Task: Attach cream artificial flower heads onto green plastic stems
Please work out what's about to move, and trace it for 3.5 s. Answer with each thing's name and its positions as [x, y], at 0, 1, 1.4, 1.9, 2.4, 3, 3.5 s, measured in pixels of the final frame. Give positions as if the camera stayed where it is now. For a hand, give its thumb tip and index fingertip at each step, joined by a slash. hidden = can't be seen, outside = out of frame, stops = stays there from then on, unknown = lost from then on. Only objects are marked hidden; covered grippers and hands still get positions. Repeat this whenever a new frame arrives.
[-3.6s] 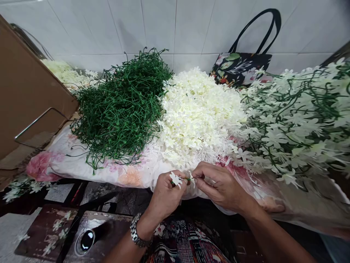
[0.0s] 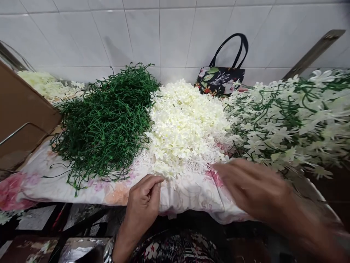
cream flower head: hidden [166, 180] [166, 183] [169, 184] [176, 185] [179, 186] [181, 188]
left hand: [157, 183]/[166, 183] [162, 182]/[159, 184] [162, 186]/[159, 188] [165, 185]/[163, 187] [173, 182]/[168, 186] [178, 184]/[174, 189] [178, 188]/[177, 191]
right hand: [215, 176]/[208, 179] [200, 164]/[199, 173] [198, 175]/[196, 183] [199, 171]/[201, 180] [199, 181]/[201, 184] [193, 185]/[190, 187] [191, 188]/[185, 190]

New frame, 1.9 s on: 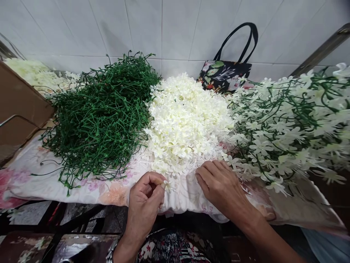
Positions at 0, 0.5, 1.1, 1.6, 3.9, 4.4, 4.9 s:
cream flower head: [167, 186] [175, 187] [178, 188] [180, 190] hidden hidden hidden
green plastic stem: hidden hidden hidden hidden hidden [134, 178] [136, 189]
left hand: [164, 186]/[161, 188] [172, 184]/[166, 188] [177, 186]/[173, 191] [177, 190]/[176, 194] [108, 185]/[119, 177] [124, 194]/[137, 192] [120, 196]/[131, 187]
right hand: [199, 171]/[201, 181] [200, 183]/[203, 187] [193, 187]/[190, 190] [191, 190]/[185, 192] unknown

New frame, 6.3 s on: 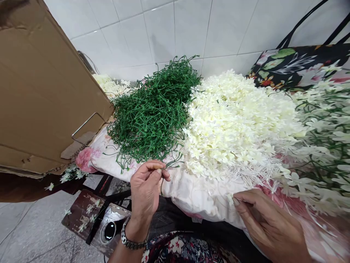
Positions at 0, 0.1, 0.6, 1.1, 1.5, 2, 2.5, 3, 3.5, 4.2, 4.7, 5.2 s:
cream flower head: [231, 199] [230, 199] [231, 200] [231, 200] [241, 209] [233, 219] [224, 211] [220, 205] stops
green plastic stem: [164, 172] [167, 176] [179, 171] [189, 182] [200, 195] [219, 213] [218, 208] [214, 201] stops
left hand: [163, 170]/[163, 169] [166, 173]/[165, 172] [172, 175]/[180, 174] [176, 175]/[184, 181] [196, 191]/[201, 204] [216, 210]/[223, 224] [211, 204]/[219, 216] [208, 198]/[215, 210] [208, 198]/[215, 210] [208, 202]/[217, 212] [210, 200]/[211, 217] [209, 199]/[214, 214]
right hand: [237, 202]/[235, 203] [237, 202]/[235, 203] [238, 201]/[236, 204] [239, 201]/[236, 203] [248, 205]/[246, 211] [242, 215]/[241, 226] [236, 211]/[230, 218] [228, 206]/[224, 211] [223, 203]/[222, 208] [226, 204]/[225, 209] [225, 205]/[224, 210] [226, 203]/[222, 208]

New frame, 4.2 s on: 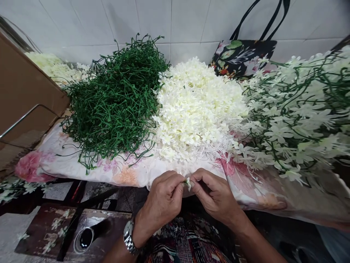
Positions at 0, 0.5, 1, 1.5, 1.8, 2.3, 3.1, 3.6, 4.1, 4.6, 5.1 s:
cream flower head: [188, 183] [187, 182] [187, 182] [185, 183] [187, 184] [187, 180] [166, 180] [157, 167] [168, 165] [165, 169] [156, 171]
green plastic stem: [184, 181] [184, 182] [184, 180] [179, 181] [183, 183] [183, 178] [175, 186] [170, 170] [182, 167] [185, 164] [179, 164]
left hand: [178, 183]/[186, 190] [180, 181]/[181, 196] [179, 180]/[183, 192] [175, 181]/[183, 187] [179, 182]/[185, 190] [177, 178]/[182, 183] [181, 187]/[178, 196] [175, 171]/[166, 174] [183, 171]/[181, 167] [189, 173]/[183, 176] [186, 170]/[175, 170]
right hand: [193, 181]/[192, 185] [192, 182]/[191, 186] [192, 180]/[190, 185] [196, 186]/[193, 186] [194, 183]/[189, 186] [194, 181]/[189, 181] [185, 191]/[174, 182] [206, 155]/[201, 159] [198, 158]/[195, 164] [196, 175]/[190, 179] [211, 171]/[205, 168]

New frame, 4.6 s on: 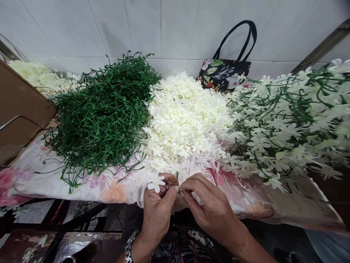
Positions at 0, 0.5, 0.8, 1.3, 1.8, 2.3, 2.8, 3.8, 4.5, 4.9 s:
cream flower head: [156, 183] [147, 186] [146, 181] [138, 189] [133, 193] [132, 214] [142, 216] [148, 211] [159, 211] [164, 211]
green plastic stem: [177, 178] [170, 177] [169, 178] [165, 178] [163, 182] [169, 194] [178, 197] [174, 199] [174, 195] [175, 192]
cream flower head: [180, 190] [175, 188] [173, 186] [170, 188] [169, 194] [170, 200] [175, 200] [186, 201] [179, 194] [178, 192]
left hand: [181, 187]/[174, 190] [177, 185]/[167, 184] [179, 186]/[170, 185] [173, 186]/[164, 185] [171, 192]/[165, 191] [167, 198]/[168, 196] [174, 198]/[178, 198] [172, 198]/[176, 200] [175, 194]/[179, 200] [174, 193]/[178, 200]
right hand: [187, 188]/[181, 193] [201, 184]/[196, 181] [211, 174]/[209, 179] [207, 178]/[205, 180] [204, 186]/[202, 192] [183, 199]/[177, 206] [181, 197]/[178, 203] [187, 198]/[188, 204] [185, 192]/[184, 200] [182, 190]/[183, 198]

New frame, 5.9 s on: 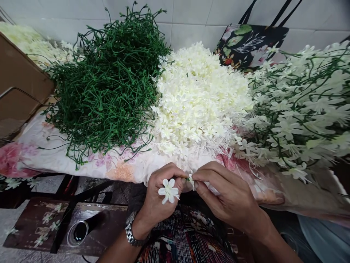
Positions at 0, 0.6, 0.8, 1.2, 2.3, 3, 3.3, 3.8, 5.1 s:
cream flower head: [168, 191] [176, 190] [177, 190] [167, 187] hidden hidden hidden hidden hidden
left hand: [184, 176]/[188, 185] [181, 176]/[184, 187] [182, 178]/[183, 189] [182, 177]/[185, 186] [178, 173]/[180, 160] [173, 172]/[182, 172] [172, 167]/[182, 170] [174, 169]/[182, 166] [173, 172]/[174, 176]
right hand: [199, 180]/[192, 182] [194, 177]/[190, 182] [193, 177]/[190, 183] [195, 182]/[192, 185] outside unknown

